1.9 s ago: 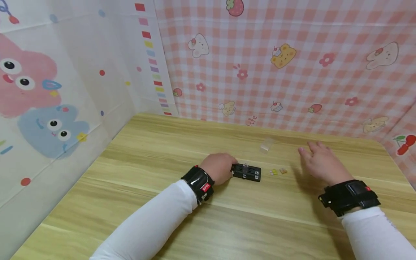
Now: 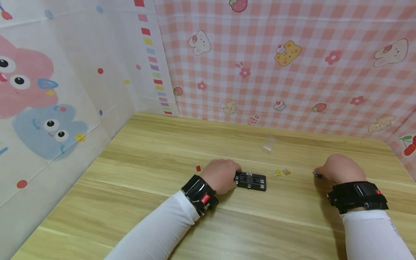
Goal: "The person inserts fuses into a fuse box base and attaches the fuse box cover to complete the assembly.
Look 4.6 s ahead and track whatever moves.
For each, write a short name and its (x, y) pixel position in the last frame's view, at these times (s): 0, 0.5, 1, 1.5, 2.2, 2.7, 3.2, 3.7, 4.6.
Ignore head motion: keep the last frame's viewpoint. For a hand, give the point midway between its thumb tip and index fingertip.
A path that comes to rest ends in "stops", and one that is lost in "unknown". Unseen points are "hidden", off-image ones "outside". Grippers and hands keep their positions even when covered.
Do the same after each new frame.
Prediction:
blue blade fuse: (318, 176) (318, 176) (320, 176) (320, 176) (319, 176) (313, 169) (306, 162) (289, 157) (255, 167)
right hand: (314, 175) (313, 175) (314, 175) (313, 175) (313, 176) (315, 170) (301, 160) (285, 156) (252, 166)

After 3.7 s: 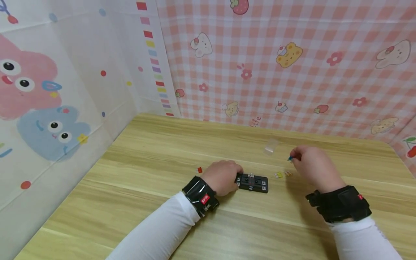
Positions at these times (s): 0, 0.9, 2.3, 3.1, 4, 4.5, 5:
blue blade fuse: (291, 158) (257, 168) (248, 177) hidden hidden hidden hidden
right hand: (287, 158) (253, 167) (246, 174) stops

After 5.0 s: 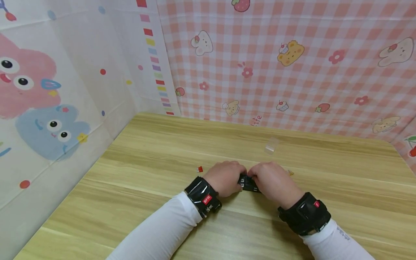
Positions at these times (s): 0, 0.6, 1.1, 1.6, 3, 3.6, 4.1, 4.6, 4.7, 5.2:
right hand: (247, 176) (247, 176) (248, 177) (251, 174) (275, 166) (277, 169) (278, 170) stops

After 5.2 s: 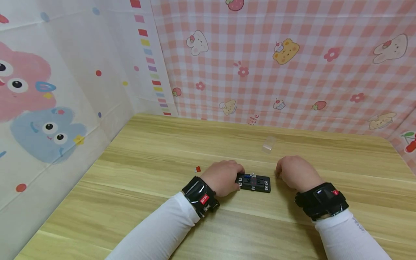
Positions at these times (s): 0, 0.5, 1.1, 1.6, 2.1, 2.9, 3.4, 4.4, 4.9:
yellow blade fuse: (277, 174) (277, 175) (278, 176) (276, 173) (273, 171) (267, 173) (263, 174) stops
right hand: (275, 171) (276, 171) (277, 171) (275, 170) (270, 169) (262, 170) (260, 172) (257, 173) (256, 173)

